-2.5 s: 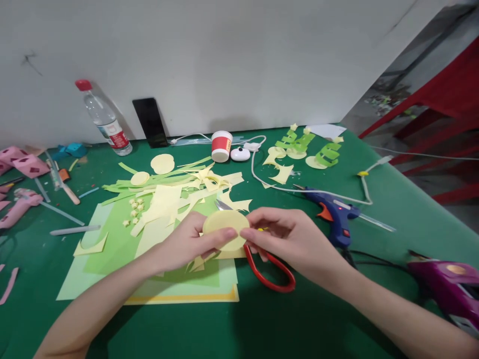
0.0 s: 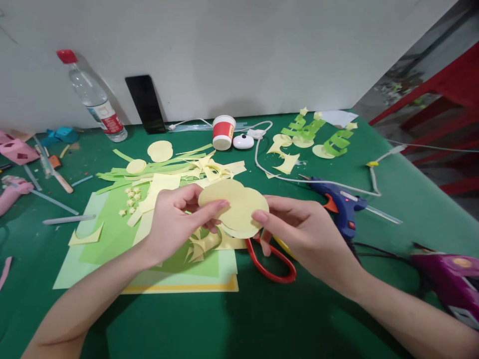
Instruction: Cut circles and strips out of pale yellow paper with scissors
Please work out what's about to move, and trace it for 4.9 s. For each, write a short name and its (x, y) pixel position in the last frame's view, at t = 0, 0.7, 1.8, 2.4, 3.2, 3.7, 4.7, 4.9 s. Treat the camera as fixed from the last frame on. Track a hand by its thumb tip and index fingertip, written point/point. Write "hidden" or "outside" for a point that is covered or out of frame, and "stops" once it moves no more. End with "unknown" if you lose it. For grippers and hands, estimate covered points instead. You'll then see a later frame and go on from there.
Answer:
pale yellow paper circle: (219, 196) (231, 206) (238, 208) (220, 196) (227, 223) (228, 231) (226, 202) (137, 159)
pale yellow paper circle: (245, 212) (243, 208) (243, 208) (253, 196) (228, 223) (229, 231) (227, 202) (137, 159)
left hand: (228, 205)/(213, 213) (239, 220)/(220, 224) (230, 203)/(228, 188) (223, 192)/(217, 190) (234, 226)/(240, 190) (257, 275)/(250, 206) (214, 194)/(209, 196) (137, 158)/(132, 162)
right hand: (244, 215)/(255, 233) (240, 218)/(242, 230) (240, 217)/(242, 226) (259, 201)/(271, 162) (228, 227)/(221, 219) (232, 238)/(230, 236) (233, 216)/(234, 212) (227, 228)/(223, 222)

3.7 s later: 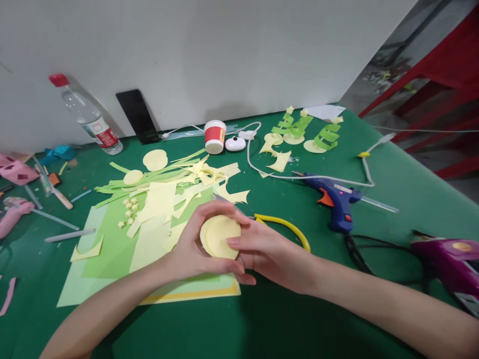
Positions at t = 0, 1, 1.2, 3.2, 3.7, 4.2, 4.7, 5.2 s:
pale yellow paper circle: (220, 236) (219, 207) (133, 171) (151, 163) stops
pale yellow paper circle: (220, 236) (218, 207) (132, 171) hidden hidden hidden hidden hidden
scissors with red and yellow handles: (263, 221) (263, 221) (263, 221) (279, 236) stops
left hand: (250, 278)/(237, 212) (205, 201)/(201, 203) (132, 171)/(128, 175) unknown
right hand: (224, 243)/(222, 241) (226, 221)/(227, 217) (222, 232)/(218, 228) (258, 215)/(264, 206) (234, 251)/(220, 214) (233, 227)/(208, 205) (229, 211)/(226, 204) (213, 195)/(211, 186)

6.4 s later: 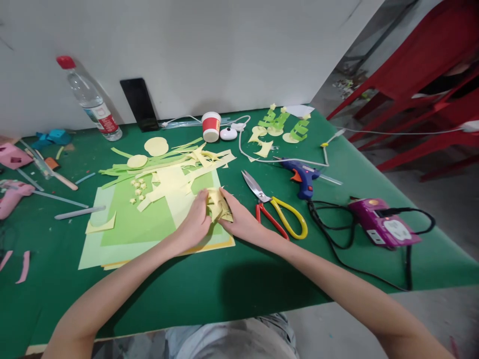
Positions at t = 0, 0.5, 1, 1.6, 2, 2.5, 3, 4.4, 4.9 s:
pale yellow paper scraps with round cutouts: (216, 205) (211, 207) (208, 205) (209, 212) (216, 198) (273, 128) (265, 138) (255, 145) (255, 145)
left hand: (209, 214)/(208, 191) (194, 210)/(201, 188) (194, 213)/(200, 189) (176, 211)/(183, 209) (176, 212)/(183, 210) (179, 213)/(185, 210) stops
right hand: (212, 212)/(210, 196) (213, 232)/(218, 189) (204, 219)/(207, 195) (212, 208)/(206, 196) (214, 190)/(213, 183) (286, 116)/(286, 117) (262, 136)/(264, 131) (207, 204)/(207, 200) (206, 216)/(208, 209)

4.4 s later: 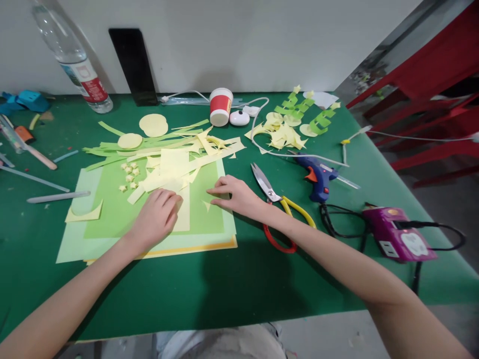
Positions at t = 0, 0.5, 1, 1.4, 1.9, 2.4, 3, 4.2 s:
tiny pale yellow paper triangle: (207, 206) (207, 206) (210, 192) (283, 123) hidden hidden hidden hidden
right hand: (208, 199)/(208, 193) (206, 211)/(207, 203) (208, 194)/(207, 187) (278, 125)/(281, 120) (205, 148)/(218, 140) (218, 137)/(219, 132) (209, 146)/(206, 138) (221, 159)/(220, 154)

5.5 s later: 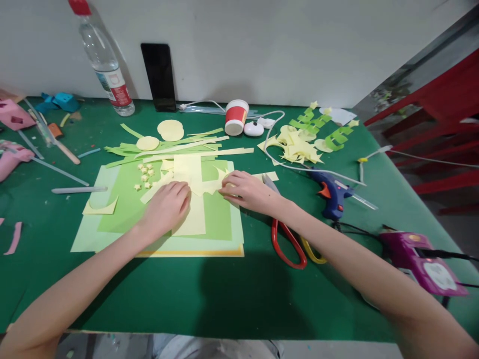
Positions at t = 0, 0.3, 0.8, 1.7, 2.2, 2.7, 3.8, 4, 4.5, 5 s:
long pale yellow paper strip: (215, 185) (227, 199) (227, 199) (227, 199) (227, 199) (227, 199) (227, 199) (227, 199) (217, 199) (252, 195)
pale yellow paper rectangle: (190, 194) (190, 194) (203, 209) (206, 204) stops
jagged pale yellow paper scraps: (168, 169) (168, 169) (173, 169) (179, 176) (215, 156) (231, 186) (225, 200) (224, 204) (244, 192) (307, 149)
left hand: (189, 198)/(191, 192) (192, 209)/(192, 197) (201, 220)/(205, 205) (179, 202)/(174, 189) (185, 205)/(182, 193) (203, 204)/(206, 199) (204, 198)/(203, 199) (203, 198)/(203, 200) (203, 197)/(202, 201) (199, 185)/(197, 189)
right hand: (223, 197)/(220, 195) (215, 184)/(213, 179) (179, 171)/(177, 162) (181, 173)/(177, 165) (219, 164)/(241, 166) (229, 183)/(225, 176) (225, 207)/(222, 199) (224, 211)/(221, 202) (244, 200)/(243, 194) (294, 134)/(296, 127)

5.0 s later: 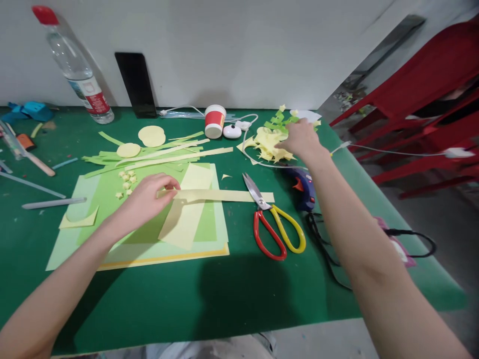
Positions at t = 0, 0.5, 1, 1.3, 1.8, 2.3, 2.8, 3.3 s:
long pale yellow paper strip: (221, 195) (173, 174) (182, 202) (163, 223) (177, 235) (173, 249) (191, 254) (191, 251)
pale yellow paper rectangle: (186, 207) (186, 207) (186, 207) (186, 207) (186, 207) (189, 196) (193, 205) (211, 188)
left hand: (179, 189)/(179, 194) (132, 157)/(130, 151) (178, 174)/(190, 176) (181, 191)/(193, 195) (198, 207)/(204, 213) (209, 222)/(217, 247) (201, 175)/(222, 165) (236, 213)/(245, 191)
right hand: (267, 136)/(269, 130) (223, 182)/(225, 186) (207, 208)/(209, 214) (225, 226)/(226, 223) (255, 143)/(255, 137) (198, 184)/(198, 190) (213, 194)/(214, 196) (221, 204)/(218, 207)

